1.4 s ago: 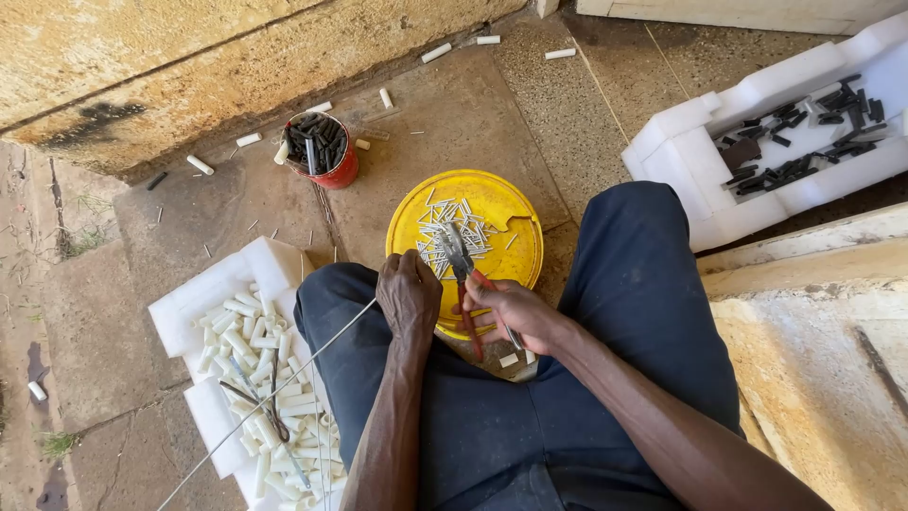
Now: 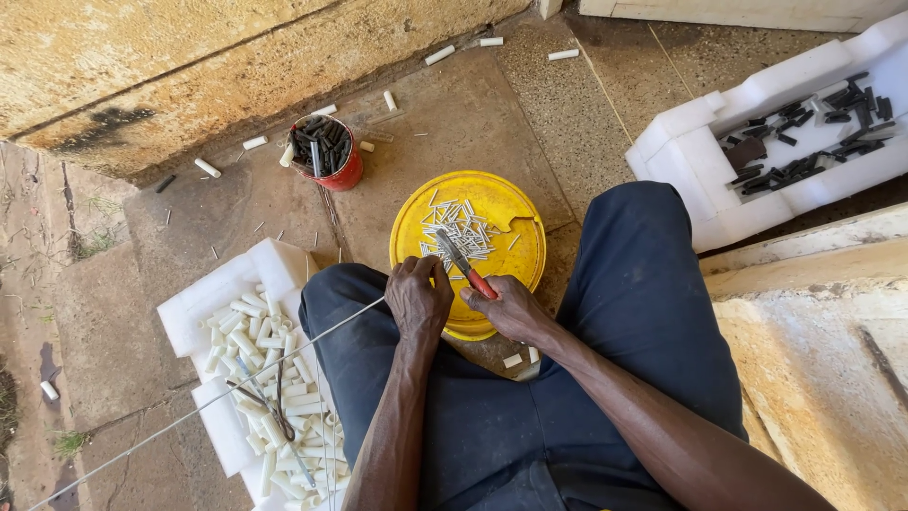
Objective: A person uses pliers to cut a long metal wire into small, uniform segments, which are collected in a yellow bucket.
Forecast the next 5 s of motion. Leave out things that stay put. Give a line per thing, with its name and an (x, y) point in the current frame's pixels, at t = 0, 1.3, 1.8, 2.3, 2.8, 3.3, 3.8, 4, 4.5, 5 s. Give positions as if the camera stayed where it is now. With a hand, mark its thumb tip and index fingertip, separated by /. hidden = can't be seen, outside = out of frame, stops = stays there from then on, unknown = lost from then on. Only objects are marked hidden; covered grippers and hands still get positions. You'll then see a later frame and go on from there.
red-handled pliers: (471, 274) (481, 259) (479, 262) (480, 262) (484, 265) (489, 264) (481, 284) (493, 264) (492, 273) (484, 286)
long metal wire: (255, 375) (282, 388) (288, 383) (291, 381) (291, 370) (298, 365) (292, 366) (288, 368) (295, 375) (290, 405)
left hand: (436, 263)/(439, 265) (430, 263)/(431, 262) (430, 265)/(432, 261) (430, 265)/(434, 262) (431, 265)/(437, 261) (418, 263)/(425, 259) (418, 260)/(424, 255) (420, 264)/(427, 260) (415, 264)/(421, 258) (400, 291)/(404, 288)
right hand: (466, 293)/(478, 309) (473, 279)/(484, 296) (473, 283)/(485, 297) (475, 280)/(483, 292) (479, 283)/(489, 301) (482, 286)/(491, 303) (493, 265)/(495, 301) (489, 289)/(503, 291) (483, 279)/(488, 304) (477, 280)/(483, 303)

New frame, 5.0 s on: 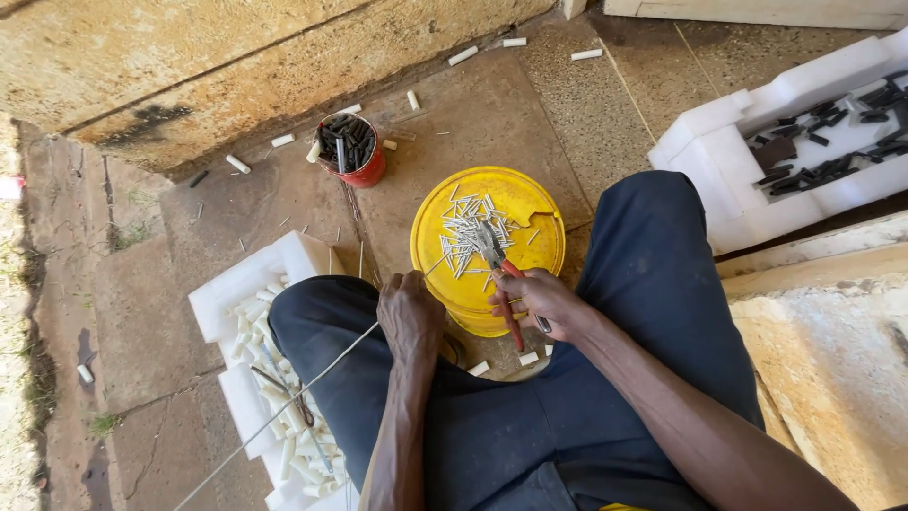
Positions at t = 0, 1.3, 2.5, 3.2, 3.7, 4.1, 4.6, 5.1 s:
red-handled pliers: (501, 275) (592, 290) (548, 365) (560, 365) (565, 347) (559, 358) (557, 339) (559, 353)
long metal wire: (312, 383) (557, 359) (458, 469) (468, 464) (468, 469) (465, 473) (474, 456) (469, 446)
left hand: (419, 278)/(423, 276) (555, 379)/(556, 379) (520, 390)/(515, 390) (518, 400)/(516, 393) (512, 411)/(513, 406) (513, 407)/(512, 406) (509, 404)/(508, 410) (512, 396)/(509, 399)
right hand: (494, 269)/(499, 292) (575, 324)/(575, 321) (558, 387)/(539, 340) (575, 368)/(556, 329) (575, 367)/(553, 324) (574, 369)/(548, 345) (574, 357)/(552, 322) (580, 370)/(571, 369)

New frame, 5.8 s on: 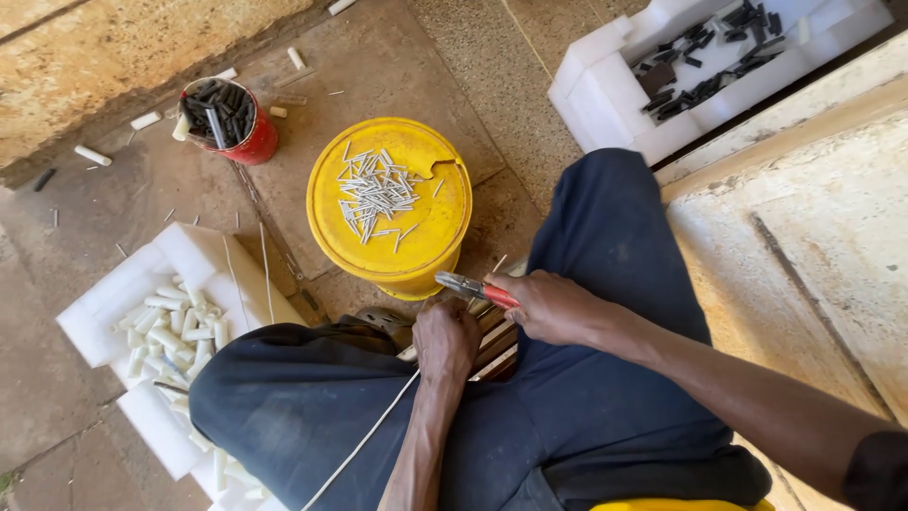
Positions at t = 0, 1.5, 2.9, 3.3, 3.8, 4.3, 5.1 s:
red-handled pliers: (485, 291) (506, 287) (503, 292) (512, 281) (529, 273) (521, 266) (528, 278)
long metal wire: (407, 386) (424, 366) (422, 371) (439, 365) (441, 362) (441, 358) (426, 371)
left hand: (464, 311)/(467, 309) (473, 310)/(472, 308) (468, 315)/(473, 319) (486, 304)/(492, 311) (483, 303)/(486, 301) (481, 306)/(486, 301) (466, 318)/(472, 318)
right hand: (508, 307)/(485, 284) (529, 311)/(512, 286) (530, 313)/(515, 295) (533, 303)/(516, 284) (539, 292)/(521, 249) (538, 282)/(505, 246) (544, 291)/(512, 258)

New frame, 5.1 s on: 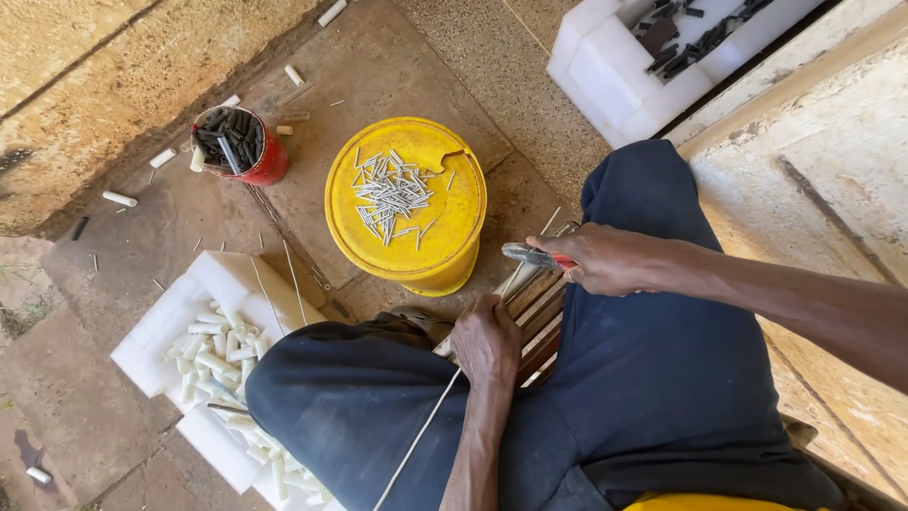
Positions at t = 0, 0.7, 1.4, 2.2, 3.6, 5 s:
red-handled pliers: (553, 260) (549, 263) (545, 254) (545, 266) (536, 269) (540, 262)
long metal wire: (464, 363) (473, 354) (477, 353) (484, 352) (483, 344) (469, 352)
left hand: (496, 307)/(502, 306) (516, 282)/(516, 289) (512, 293)/(512, 299) (516, 286)/(518, 291) (510, 288)/(509, 301) (483, 323)/(488, 323)
right hand: (571, 271)/(534, 242) (567, 278)/(531, 243) (561, 269)/(534, 237) (568, 283)/(537, 251) (552, 281)/(520, 247) (555, 278)/(525, 245)

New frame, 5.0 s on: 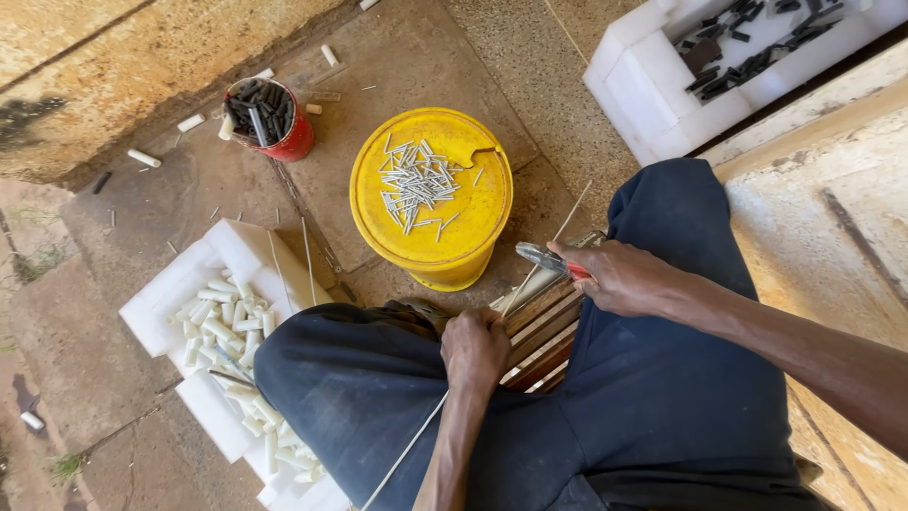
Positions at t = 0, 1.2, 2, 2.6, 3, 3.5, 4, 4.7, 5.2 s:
long metal wire: (481, 348) (490, 341) (478, 337) (481, 331) (480, 335) (492, 319) (498, 330) (498, 330) (506, 315)
left hand: (499, 320)/(503, 322) (516, 308)/(518, 314) (519, 290)/(526, 311) (516, 287)/(512, 296) (502, 313)/(504, 321) (512, 303)/(515, 306) (505, 325)/(508, 322) (513, 313)/(513, 314) (519, 304)/(523, 301)
right hand: (578, 283)/(551, 248) (576, 292)/(549, 255) (574, 288)/(551, 246) (567, 279)/(541, 235) (571, 293)/(540, 255) (579, 268)/(549, 225) (571, 286)/(545, 251) (576, 292)/(548, 256) (583, 283)/(549, 241)

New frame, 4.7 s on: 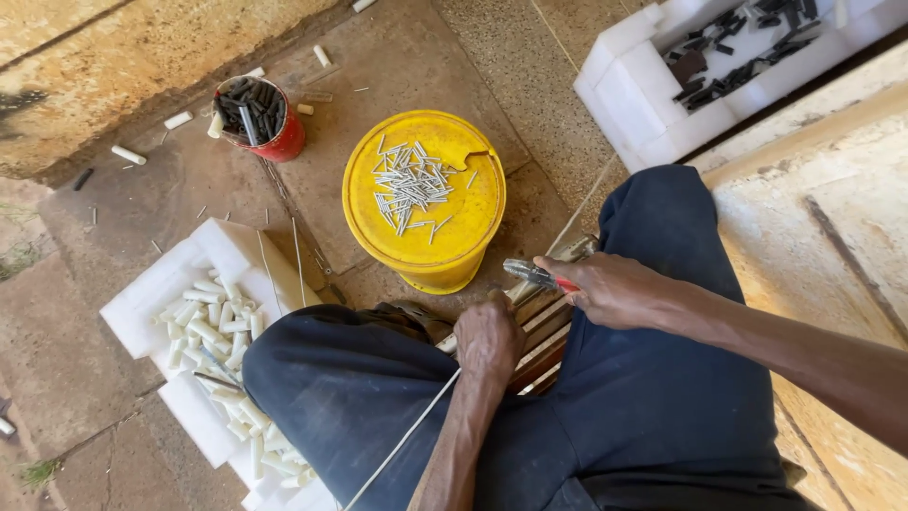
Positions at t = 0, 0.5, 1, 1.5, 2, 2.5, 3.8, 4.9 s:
red-handled pliers: (552, 281) (553, 268) (551, 262) (549, 275) (545, 268) (547, 279) (544, 280) (553, 264)
long metal wire: (491, 331) (499, 316) (499, 318) (490, 329) (497, 315) (497, 314) (515, 291) (537, 269)

